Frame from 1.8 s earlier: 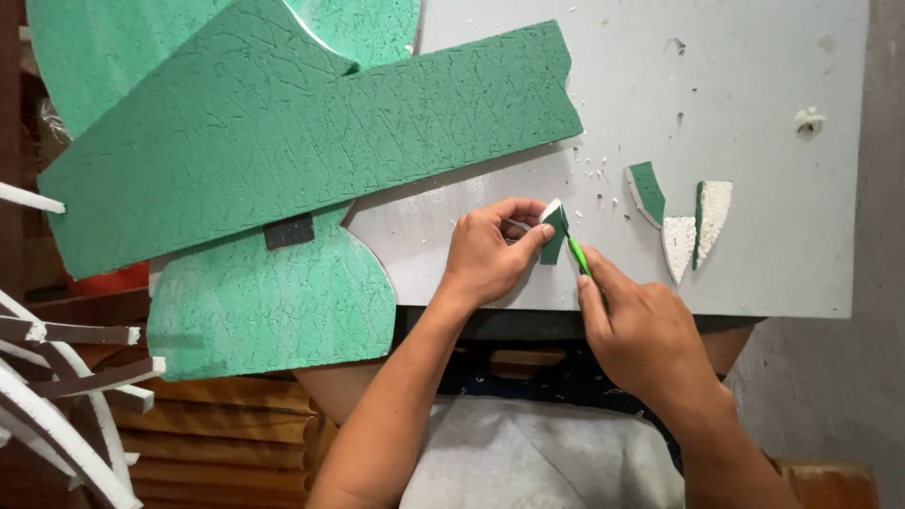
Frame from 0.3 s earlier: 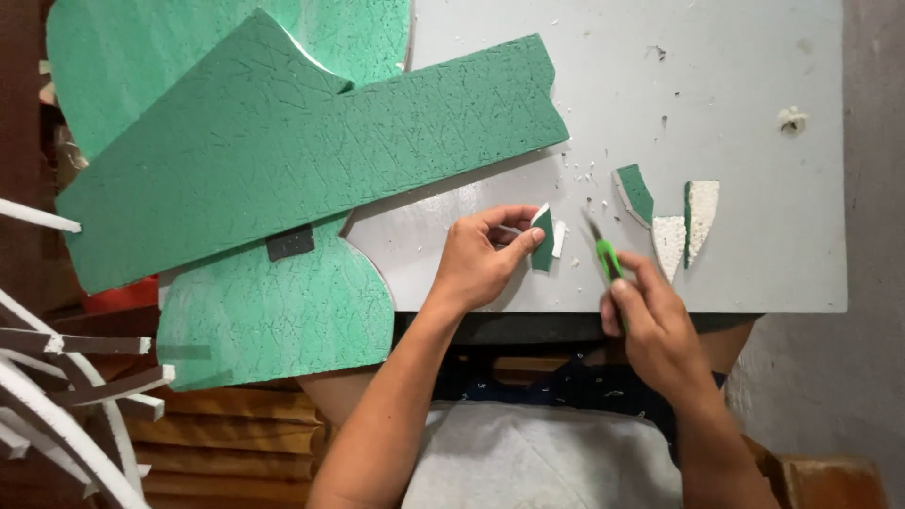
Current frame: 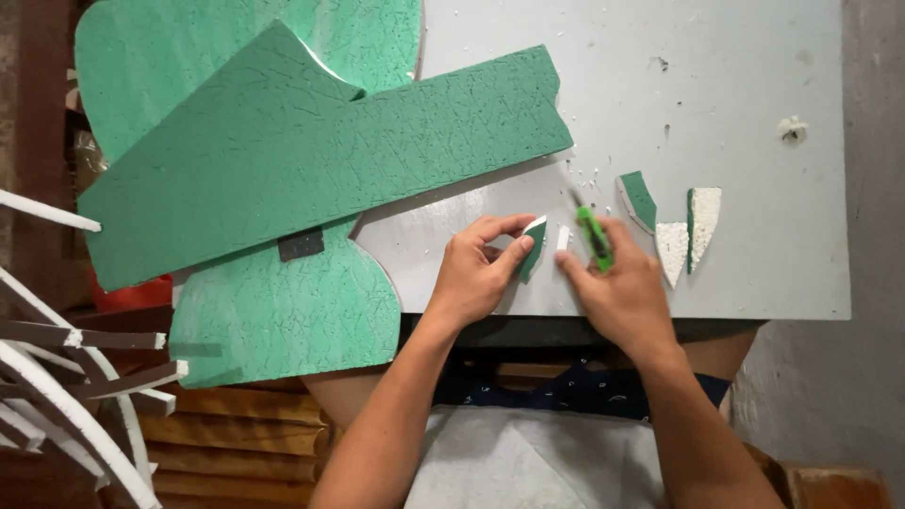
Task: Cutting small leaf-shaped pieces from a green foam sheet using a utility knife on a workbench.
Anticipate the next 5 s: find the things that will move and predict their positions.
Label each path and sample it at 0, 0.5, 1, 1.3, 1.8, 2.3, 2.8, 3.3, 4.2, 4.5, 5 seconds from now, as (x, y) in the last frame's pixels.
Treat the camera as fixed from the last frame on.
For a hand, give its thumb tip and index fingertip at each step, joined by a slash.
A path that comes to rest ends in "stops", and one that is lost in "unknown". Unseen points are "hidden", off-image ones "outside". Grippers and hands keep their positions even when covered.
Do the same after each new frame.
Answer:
green utility knife: (593, 235) (611, 231) (590, 252) (590, 263) (554, 277) (553, 272) (554, 271) (555, 269) (591, 272) (609, 265) (568, 280)
short white foam offcut: (563, 239) (586, 233) stops
left hand: (529, 242)/(531, 218) (532, 266)/(524, 215) (532, 258)/(522, 220) (515, 236)/(515, 214) (510, 236)/(516, 213) (511, 229)/(518, 205) (510, 224)/(514, 198) (514, 230)/(511, 212) (522, 257)/(512, 225) (529, 247)/(509, 234) (531, 247)/(525, 237)
right hand: (555, 258)/(578, 228) (592, 243)/(586, 219) (563, 268)/(564, 258) (591, 292)/(582, 251) (561, 307)/(555, 268) (560, 303)/(553, 263) (562, 300)/(557, 260) (563, 298)/(557, 258) (593, 295)/(587, 262) (608, 290)/(605, 261) (577, 312)/(574, 269)

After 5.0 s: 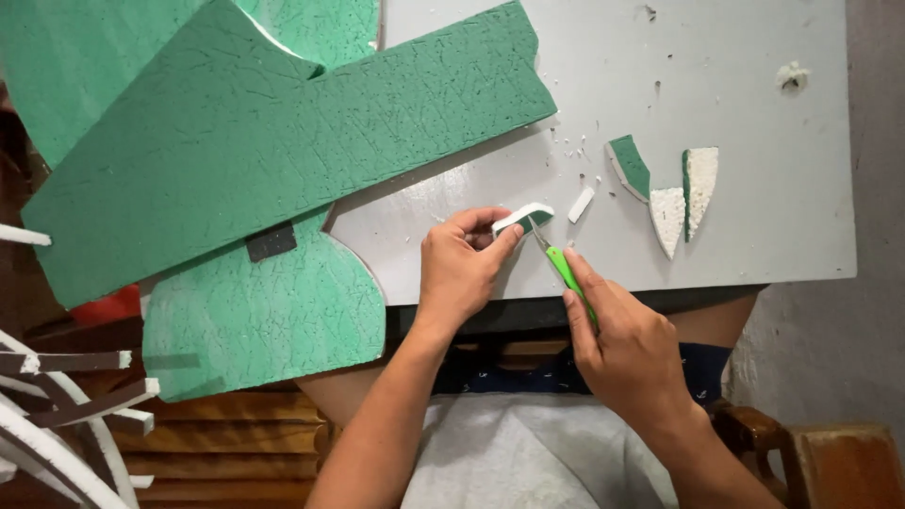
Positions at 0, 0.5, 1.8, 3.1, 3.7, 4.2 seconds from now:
green utility knife: (560, 263) (549, 256) (552, 254) (559, 245) (566, 245) (558, 242)
right hand: (571, 296)/(567, 250) (563, 288)/(557, 242) (565, 284)/(561, 244) (573, 273)/(567, 236) (580, 272)/(571, 232) (573, 266)/(560, 224)

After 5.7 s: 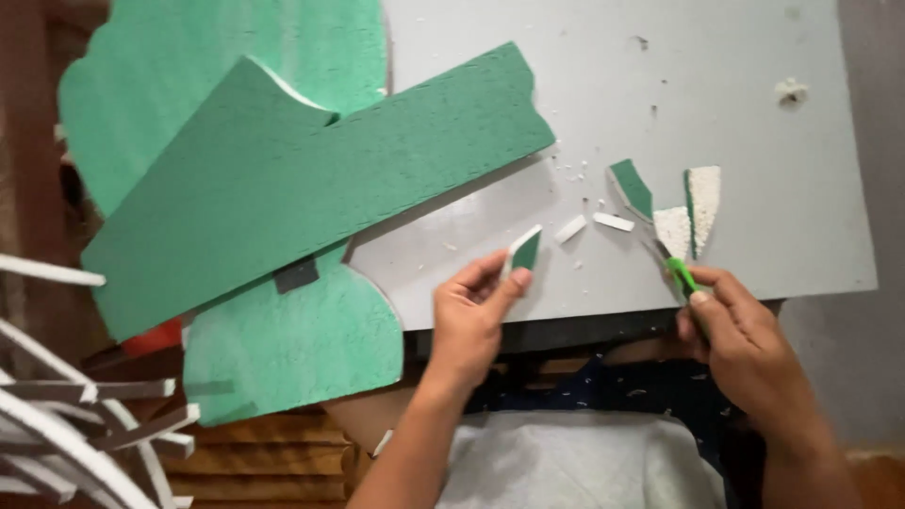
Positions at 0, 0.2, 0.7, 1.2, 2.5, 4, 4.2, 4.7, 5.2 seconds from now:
green utility knife: (680, 274) (650, 258) (582, 251) (561, 249) (538, 278) (548, 251) (551, 240) (558, 242) (574, 270)
small green leaf-shaped foam piece: (525, 252) (536, 264) (531, 273) (532, 289) (510, 247) (518, 258) (531, 250) (510, 253) (501, 242)
left hand: (524, 275)/(513, 251) (543, 293)/(532, 261) (550, 301)/(527, 268) (517, 286)/(509, 252) (503, 247)/(503, 235) (506, 254)/(502, 229) (467, 216)/(479, 207) (500, 247)/(498, 226) (494, 234)/(497, 223)
right hand: (697, 293)/(669, 277) (629, 273)/(605, 270) (557, 263)/(543, 253) (524, 267)/(527, 264) (553, 311)/(540, 263) (540, 276)/(530, 263) (553, 268)/(540, 261) (564, 270)/(541, 267) (571, 292)/(564, 243)

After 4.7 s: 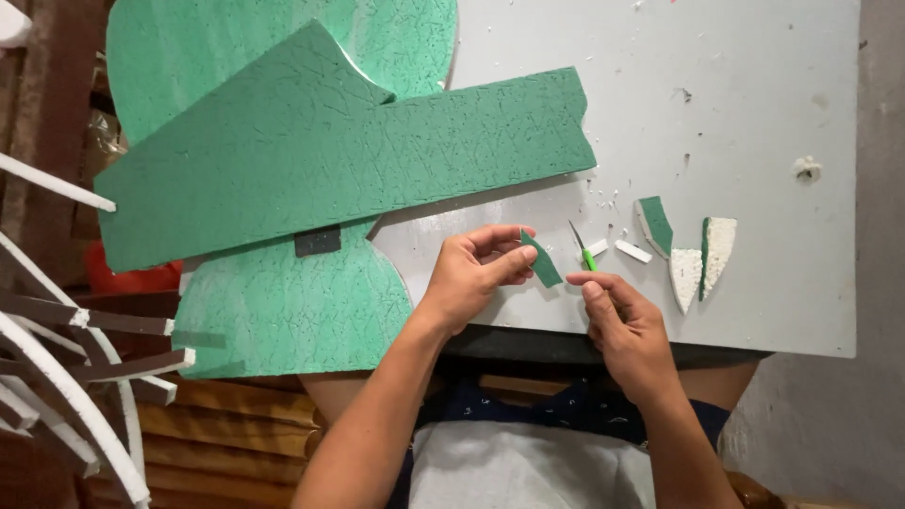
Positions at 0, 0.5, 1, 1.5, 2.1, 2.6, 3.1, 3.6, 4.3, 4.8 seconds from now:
green utility knife: (588, 259) (602, 287) (591, 289) (568, 285) (560, 286) (554, 277) (553, 278) (554, 279) (562, 288) (590, 311)
right hand: (590, 286)/(567, 279) (597, 307)/(596, 260) (602, 319)/(595, 270) (577, 320)/(573, 265) (574, 322)/(564, 270) (571, 306)/(556, 263) (569, 302)/(552, 266) (572, 297)/(551, 268) (584, 311)/(560, 277) (598, 349)/(587, 292)

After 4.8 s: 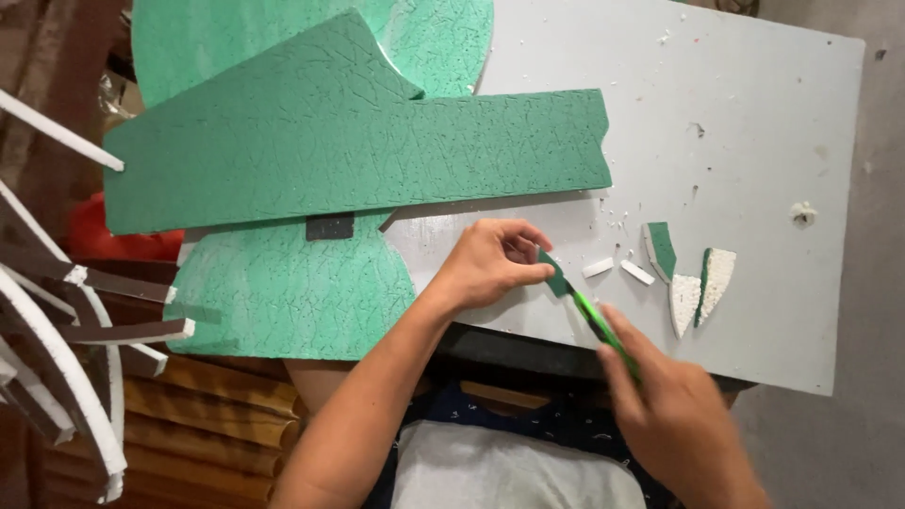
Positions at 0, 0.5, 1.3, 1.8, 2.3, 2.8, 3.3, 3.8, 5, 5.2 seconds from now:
green utility knife: (598, 324) (709, 308) (616, 330) (584, 323) (622, 267) (651, 300) (609, 311) (603, 311) stops
small green leaf-shaped foam piece: (553, 274) (548, 265) (538, 278) (536, 280) (581, 272) (577, 259) (572, 271) (572, 279) (566, 286) (569, 288)
left hand: (551, 272)/(548, 259) (539, 258)/(544, 250) (531, 259)/(544, 262) (531, 262)/(542, 263) (563, 281)/(551, 272) (572, 278)/(572, 263) (572, 284)/(568, 272) (571, 294)/(570, 281) (563, 299)/(564, 285) (566, 302)/(565, 287)
right hand: (604, 362)/(597, 306) (723, 364)/(729, 308) (624, 350)/(608, 324) (599, 353)/(586, 308) (606, 279)/(603, 271) (637, 313)/(632, 290) (615, 322)/(604, 295) (609, 323)/(600, 298) (614, 330)/(597, 304) (610, 330)/(595, 305)

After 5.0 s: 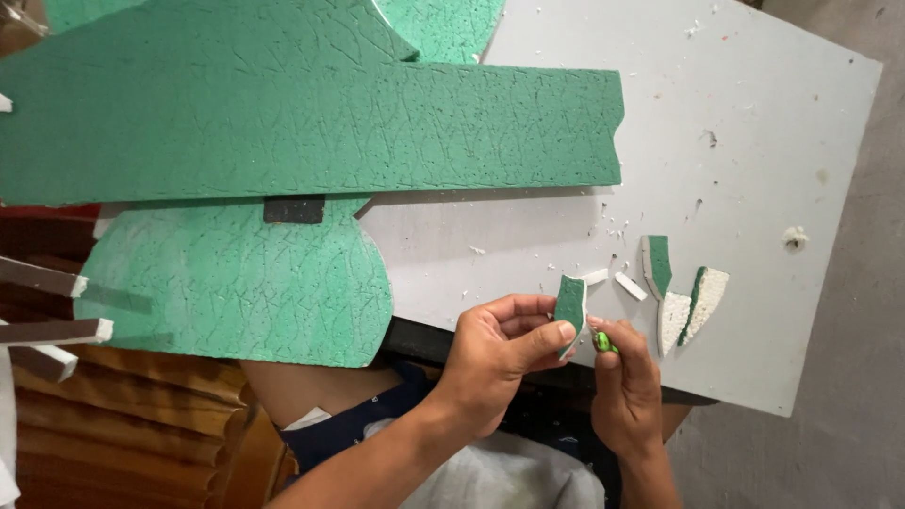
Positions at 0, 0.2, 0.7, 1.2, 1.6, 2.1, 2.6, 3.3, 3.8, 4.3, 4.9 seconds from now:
green utility knife: (602, 341) (597, 339) (597, 339) (602, 338) (605, 340) (605, 338) (608, 340) (612, 344) (615, 350) stops
small green leaf-shaped foam piece: (570, 310) (573, 312) (573, 315) (579, 319) (582, 321) (579, 322) (585, 332) (589, 340) (592, 348) (597, 351) (594, 359)
left hand: (569, 329)/(565, 305) (572, 331)/(565, 307) (573, 334)/(568, 313) (575, 340)/(572, 318) (578, 342)/(574, 322) (576, 328)/(576, 323) (581, 340)/(581, 333) (586, 347)/(586, 339) (588, 354)/(585, 346) (593, 358)/(590, 348) (592, 367)/(591, 359)
right hand: (611, 356)/(593, 323) (605, 354)/(591, 323) (606, 354)/(591, 324) (608, 354)/(594, 324) (614, 353)/(598, 325) (612, 352)/(597, 325) (612, 356)/(598, 325) (617, 358)/(600, 331) (618, 362)/(600, 335) stops

